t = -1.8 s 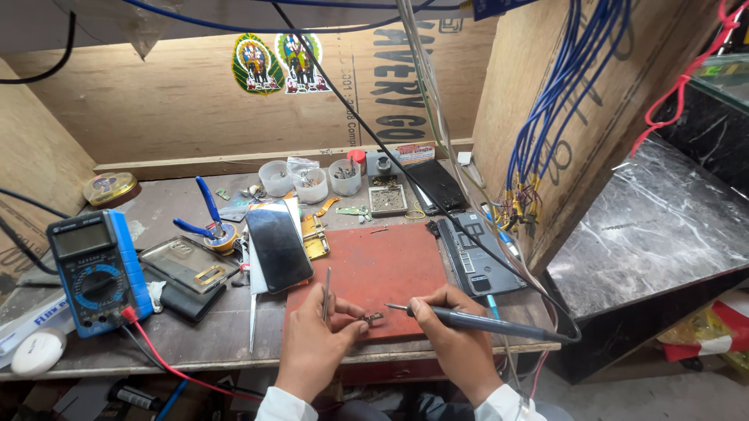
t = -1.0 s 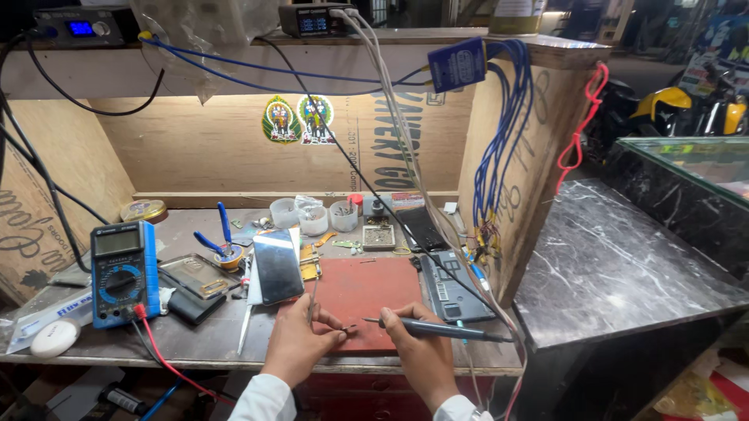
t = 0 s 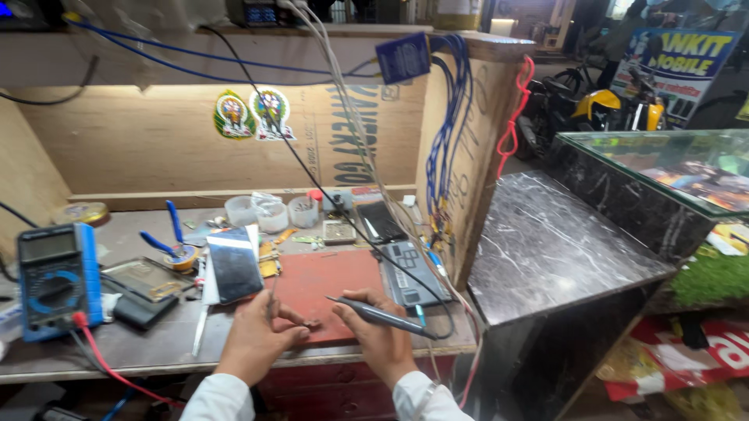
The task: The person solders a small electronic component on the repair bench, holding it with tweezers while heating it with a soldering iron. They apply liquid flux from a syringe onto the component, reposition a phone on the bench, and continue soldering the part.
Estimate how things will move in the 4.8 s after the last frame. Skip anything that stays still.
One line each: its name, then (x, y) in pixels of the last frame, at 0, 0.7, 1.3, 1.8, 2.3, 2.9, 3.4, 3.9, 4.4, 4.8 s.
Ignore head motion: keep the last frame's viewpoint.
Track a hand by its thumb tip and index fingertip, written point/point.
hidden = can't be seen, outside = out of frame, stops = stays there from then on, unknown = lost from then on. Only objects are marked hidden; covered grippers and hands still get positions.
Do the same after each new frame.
soldering iron: (380, 316) (383, 321) (386, 324) (371, 332) (380, 330) (380, 328) (374, 243) (357, 210) (361, 179) (340, 186)
metal tweezers: (272, 302) (277, 303) (271, 309) (269, 320) (263, 304) (281, 309) (282, 318) (287, 320) stops
left hand: (304, 330)/(278, 319) (310, 327)/(286, 320) (302, 317)/(279, 318) (307, 320)/(285, 316) (258, 302)/(279, 314) (315, 328)/(299, 297) (312, 329)/(298, 302) (309, 334)/(300, 306) stops
right hand: (339, 308)/(344, 298) (350, 309)/(352, 299) (352, 314)/(353, 301) (355, 330)/(356, 314) (352, 324)/(353, 311) (353, 324)/(355, 310) (355, 248)/(363, 238) (347, 214)/(356, 215) (348, 187)/(358, 188) (333, 199)/(342, 193)

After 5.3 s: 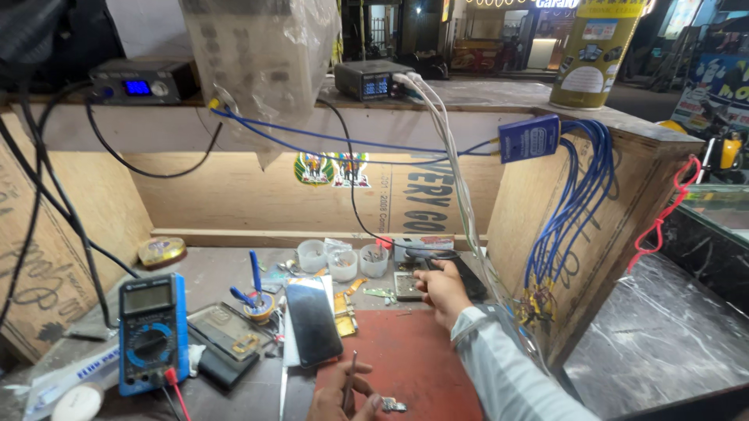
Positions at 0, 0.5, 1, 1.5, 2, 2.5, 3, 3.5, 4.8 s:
metal tweezers: (350, 384) (346, 384) (380, 357) (424, 355) (448, 349) (442, 351) (441, 354) (442, 355) (436, 341)
small black phone part: (455, 320) (455, 320) (455, 320) (455, 320) (455, 320) (450, 316) (448, 313) (480, 315) (482, 311)
left hand: (375, 397)/(365, 366) (369, 388)/(367, 372) (376, 362)/(400, 357) (423, 338)/(434, 334) (445, 320)/(441, 311) (455, 323)/(441, 312) (444, 317)/(434, 314) (478, 318)/(468, 315) (379, 385)/(376, 378)
right hand: (422, 271)/(423, 264) (417, 365)/(419, 379) (405, 395)/(407, 403) (429, 383)/(414, 388) (438, 377)/(427, 380) (434, 384)/(425, 388) (434, 384)/(425, 390) (435, 385)/(430, 389) (431, 368)/(425, 387)

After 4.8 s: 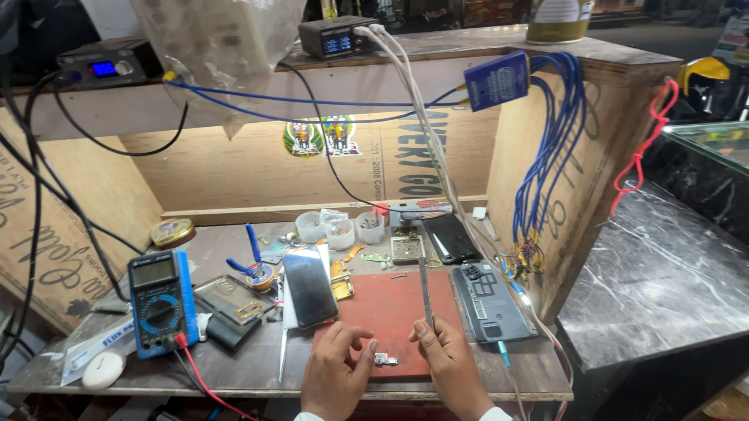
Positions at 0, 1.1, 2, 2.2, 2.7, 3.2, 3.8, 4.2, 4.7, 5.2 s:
black phone with white backing: (310, 288) (306, 277) (307, 281) (300, 277) (244, 271) (262, 293) (276, 290) (266, 279) (264, 271) (273, 283)
left hand: (370, 342)/(367, 336) (336, 293)/(278, 264) (329, 304)/(284, 261) (320, 297)/(267, 256) (254, 293)/(198, 264) (271, 318)/(207, 278) (289, 316)/(231, 278) (278, 306)/(219, 274) (277, 297)/(213, 264) (285, 311)/(225, 263)

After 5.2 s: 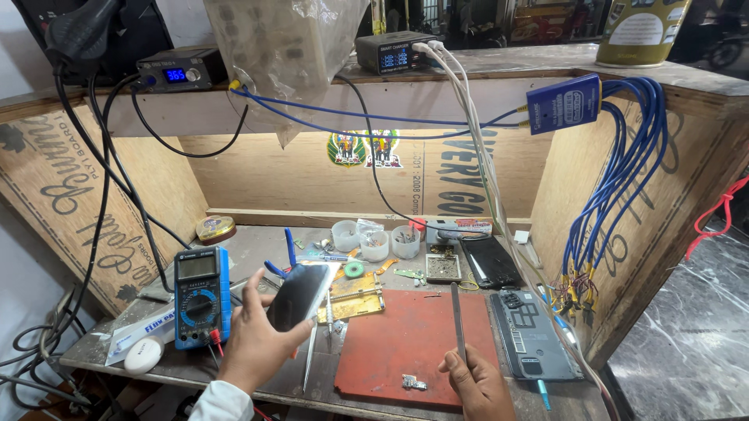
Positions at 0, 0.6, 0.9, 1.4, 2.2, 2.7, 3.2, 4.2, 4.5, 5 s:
metal tweezers: (458, 325) (459, 327) (458, 328) (458, 337) (463, 334) (469, 320) (489, 370) (460, 375) (482, 369) (517, 392)
black phone with white backing: (301, 297) (337, 316) (339, 312) (333, 326) stops
flux syringe: (324, 256) (324, 256) (324, 256) (329, 252) (336, 246) (377, 304) (381, 326) (403, 331) (434, 310) (486, 334)
left hand: (310, 324)/(256, 269) (354, 344)/(311, 289) (352, 310)/(326, 273) (335, 254)/(340, 257) (329, 252)/(332, 246) (367, 308)/(373, 296) (375, 343)/(391, 333) (414, 368)/(421, 353) (433, 380)/(446, 363) (408, 393)/(413, 358)
right hand: (453, 355)/(445, 372) (454, 357)/(447, 371) (453, 360)/(448, 373) (450, 364)/(451, 377) (454, 365)/(451, 378) (462, 352)/(453, 365) (501, 345)/(478, 351) (422, 366)/(439, 354) (440, 345)/(454, 343) (458, 360)/(491, 359)

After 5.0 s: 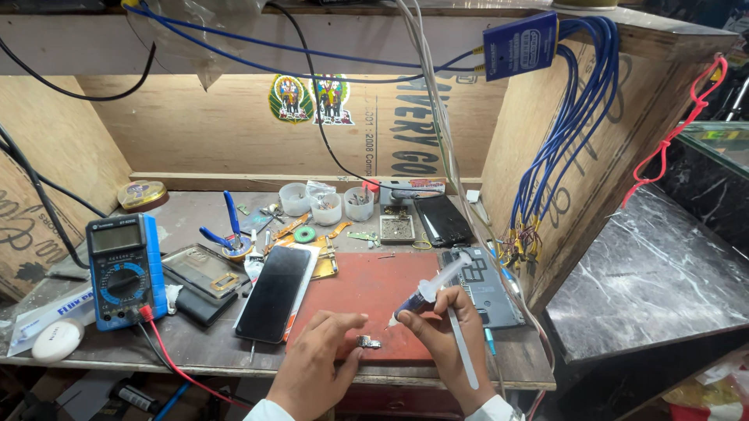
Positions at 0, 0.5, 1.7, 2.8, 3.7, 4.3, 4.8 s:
flux syringe: (431, 289) (433, 307) (422, 309) (423, 310) (425, 317) stops
left hand: (357, 352)/(361, 318) (361, 351)/(363, 316) (361, 342)/(340, 324) (355, 343)/(320, 343) (359, 349)/(330, 345) stops
right hand: (406, 316)/(437, 313) (415, 330)/(433, 312) (411, 328)/(425, 317) (422, 328)/(433, 316) (422, 335)/(435, 321) stops

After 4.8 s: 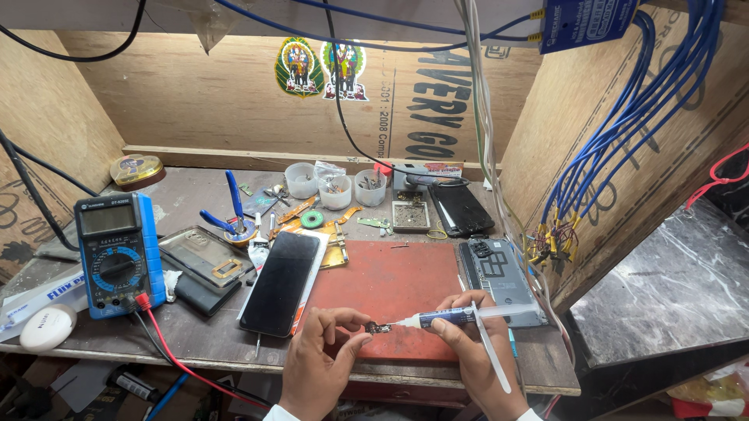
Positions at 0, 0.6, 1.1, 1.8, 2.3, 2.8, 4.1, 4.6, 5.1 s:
soldering iron: (415, 179) (415, 179) (415, 179) (415, 179) (415, 179) (415, 179) (444, 351) (484, 338) (431, 207)
metal tweezers: (486, 340) (487, 343) (461, 304) (439, 281) (447, 280) (395, 277) (378, 307) stops
flux syringe: (460, 316) (459, 320) (446, 300) (430, 292) (428, 286) stops
left hand: (366, 334)/(337, 333) (363, 334)/(335, 333) (364, 332)/(340, 330) (361, 331)/(331, 334) (363, 334)/(335, 338) (359, 328)/(348, 331) (372, 351)/(351, 335) (358, 335)/(341, 339) (361, 329)/(349, 331)
right hand: (439, 323)/(452, 309) (440, 325)/(454, 309) (429, 286)/(441, 274) (444, 266)/(432, 262) (450, 259)/(428, 244) (388, 298)/(414, 308) (428, 346)/(419, 316) (450, 329)/(447, 320) (418, 207)/(422, 192)

